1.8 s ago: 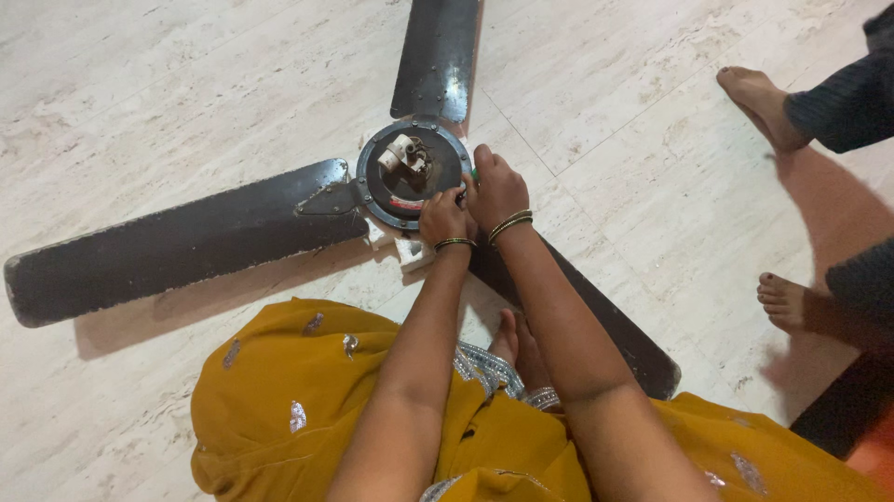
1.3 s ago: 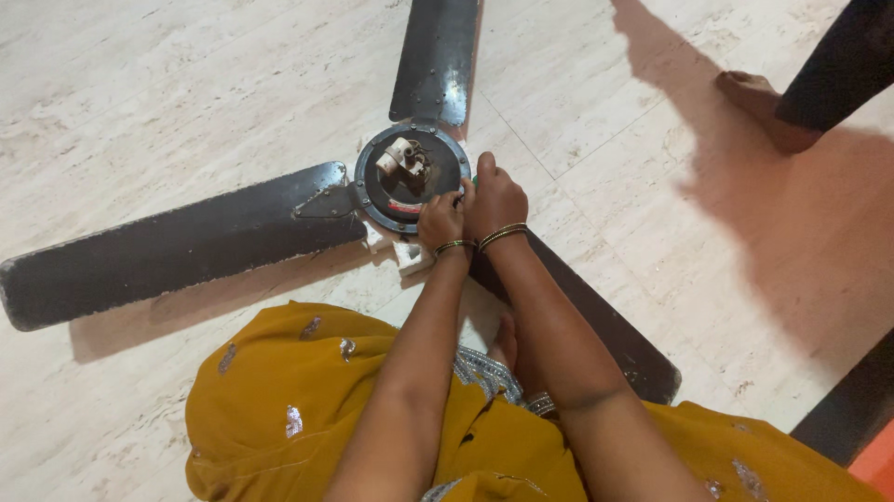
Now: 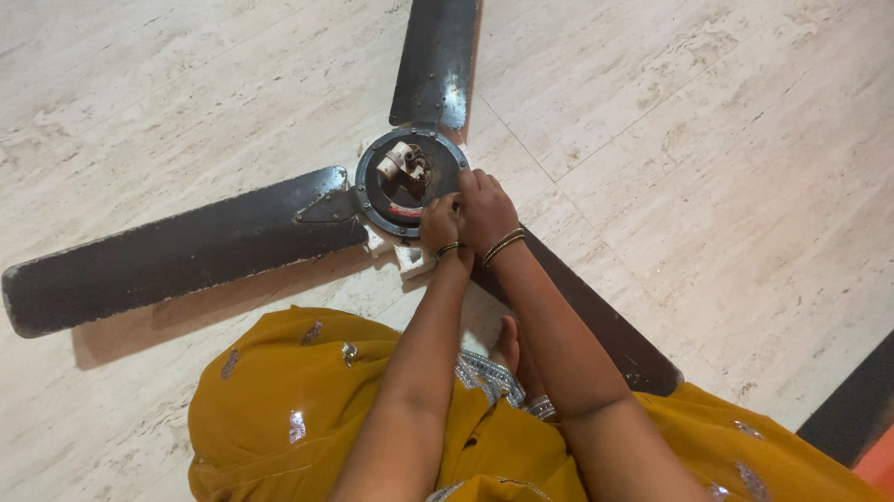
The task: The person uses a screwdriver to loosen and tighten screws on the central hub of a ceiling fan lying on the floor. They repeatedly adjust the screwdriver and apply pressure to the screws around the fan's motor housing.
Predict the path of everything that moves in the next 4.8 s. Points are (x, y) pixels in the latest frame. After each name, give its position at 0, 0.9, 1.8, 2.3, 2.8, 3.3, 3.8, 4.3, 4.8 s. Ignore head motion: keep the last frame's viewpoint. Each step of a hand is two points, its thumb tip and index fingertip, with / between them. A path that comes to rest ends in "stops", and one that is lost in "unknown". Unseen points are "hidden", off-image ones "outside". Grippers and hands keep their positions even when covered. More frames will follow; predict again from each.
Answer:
green-handled screwdriver: hidden (465, 176) (481, 181) (479, 181) (470, 176) (463, 177) (466, 178) (448, 192) (458, 187)
left hand: (461, 201)/(460, 198) (456, 201)/(457, 200) (464, 201)/(460, 195) (463, 203)/(459, 195) (459, 204)/(457, 197) (459, 204)/(458, 196) (459, 204)/(455, 197) (456, 186)/(454, 179) (456, 188)/(457, 175)
right hand: (460, 203)/(463, 178) (460, 187)/(464, 160) (480, 182)/(480, 157) (470, 177)/(480, 162) (457, 170)/(474, 157) (468, 184)/(458, 159) (453, 181)/(467, 166) (455, 173)/(463, 160) (463, 190)/(452, 165)

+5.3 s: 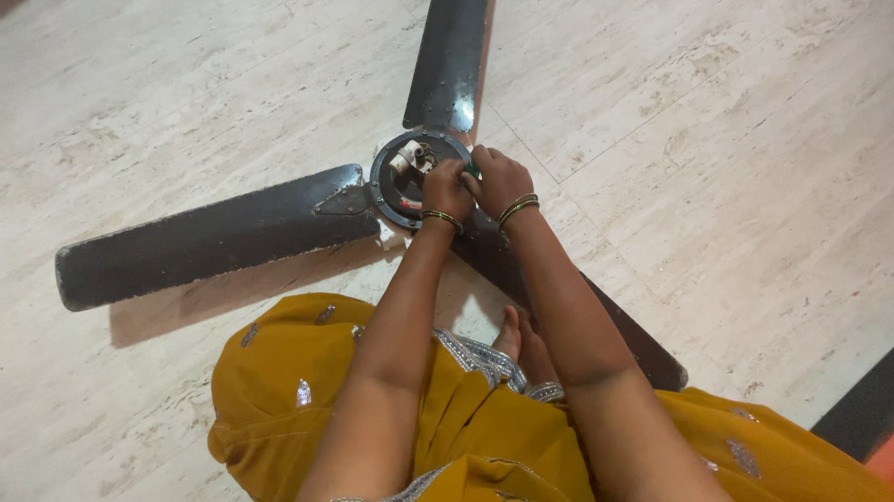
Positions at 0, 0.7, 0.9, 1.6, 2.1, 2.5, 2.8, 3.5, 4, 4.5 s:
left hand: (466, 173)/(468, 166) (469, 174)/(474, 145) (471, 173)/(469, 138) (466, 164)/(468, 136) stops
right hand: (465, 177)/(477, 163) (468, 169)/(483, 157) (469, 171)/(484, 159) (467, 170)/(479, 161) (482, 179)/(477, 165) (476, 176)/(486, 164) (477, 173)/(484, 161) (478, 172)/(484, 165) (480, 184)/(473, 175) (482, 171)/(484, 165)

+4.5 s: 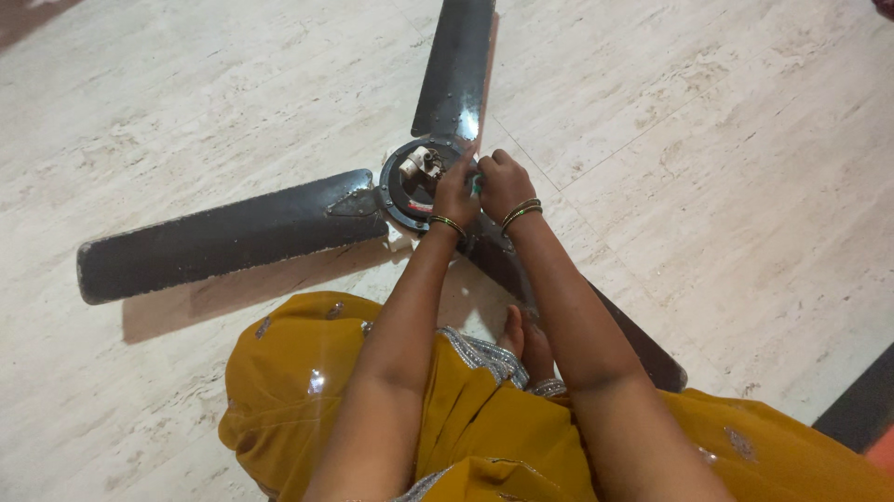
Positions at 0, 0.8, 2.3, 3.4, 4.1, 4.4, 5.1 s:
right hand: (482, 178)/(484, 172) (480, 186)/(474, 177) (484, 185)/(480, 172) (478, 180)/(480, 175) (476, 178)/(493, 175) (481, 197)/(477, 184) (479, 175)/(496, 173)

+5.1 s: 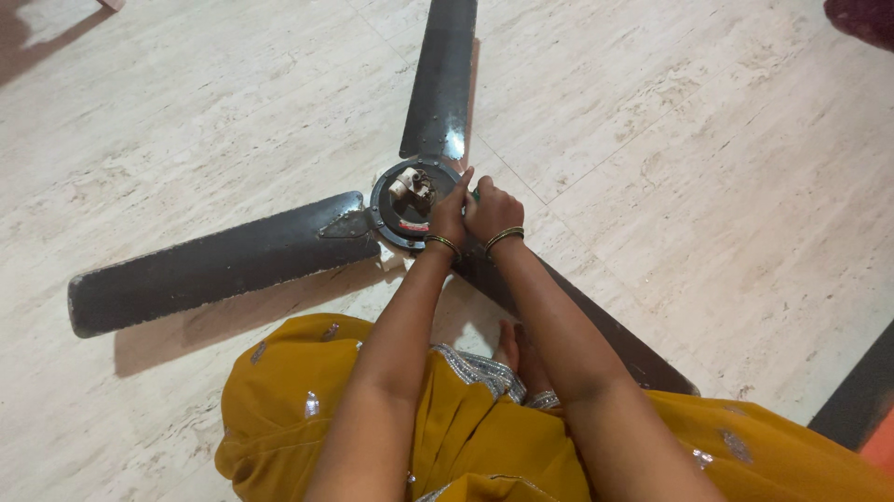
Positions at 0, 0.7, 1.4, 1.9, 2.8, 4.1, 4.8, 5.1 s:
green-handled screwdriver: (475, 195) (469, 202) (480, 200) (468, 210) (462, 211) stops
right hand: (467, 196)/(483, 193) (470, 204)/(468, 194) (468, 197)/(486, 200) (472, 211)/(470, 205) (471, 216)/(467, 208) (470, 220)/(466, 209) (460, 209)/(471, 203) (468, 223)/(462, 207)

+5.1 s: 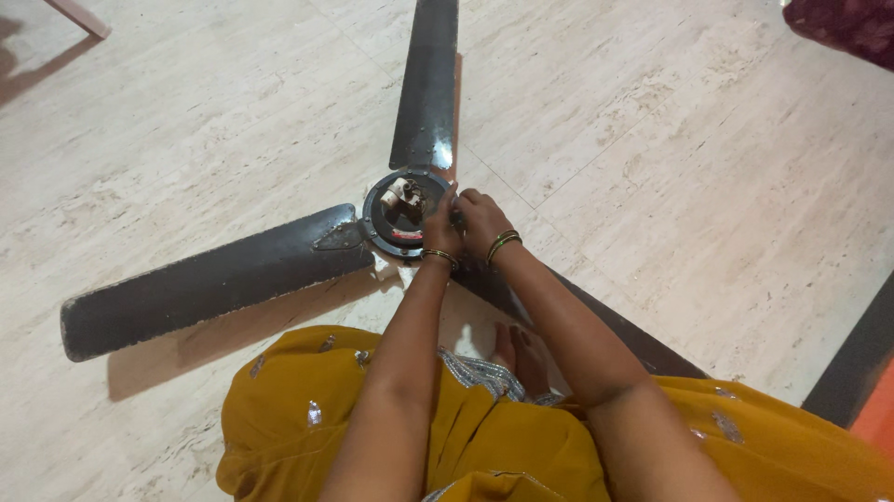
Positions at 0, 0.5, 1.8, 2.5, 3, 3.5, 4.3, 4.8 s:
green-handled screwdriver: (457, 216) (455, 207) (451, 214) (485, 207) (552, 267) hidden hidden hidden
left hand: (463, 218)/(455, 182) (459, 216)/(452, 182) (455, 217)/(448, 188) (431, 231)/(426, 215) (429, 312)/(410, 279) (417, 279)/(408, 271) stops
right hand: (462, 224)/(456, 208) (459, 218)/(460, 208) (456, 224)/(459, 209) (492, 209)/(491, 197) (534, 240)/(529, 235) (457, 330)/(464, 320) (453, 325)/(457, 320) (464, 317)/(469, 306)

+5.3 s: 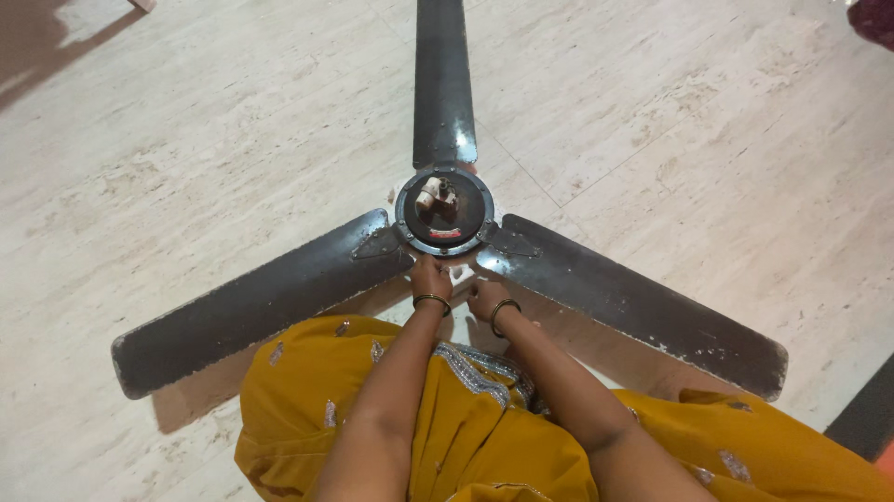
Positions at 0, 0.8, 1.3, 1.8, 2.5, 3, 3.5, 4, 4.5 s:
green-handled screwdriver: hidden hidden (507, 294) (522, 276) hidden hidden (505, 257) (505, 260) hidden
small metal screw: hidden hidden (467, 255) (505, 242) (474, 236) (475, 235) (476, 233) (478, 233) hidden
left hand: (445, 268)/(438, 265) (458, 268)/(449, 266) (471, 262)/(463, 228) (453, 248)/(454, 242) (477, 265)/(476, 274) (480, 268)/(482, 274) (486, 265)/(489, 274) (485, 263)/(488, 272) (478, 263)/(481, 274)
right hand: (470, 296)/(473, 292) (470, 268)/(475, 265) (469, 253)/(469, 251) (503, 243)/(505, 239) (474, 234)/(475, 229) (471, 235)/(474, 230) (476, 233)/(477, 229) (480, 228)/(480, 227) (472, 232)/(475, 229)

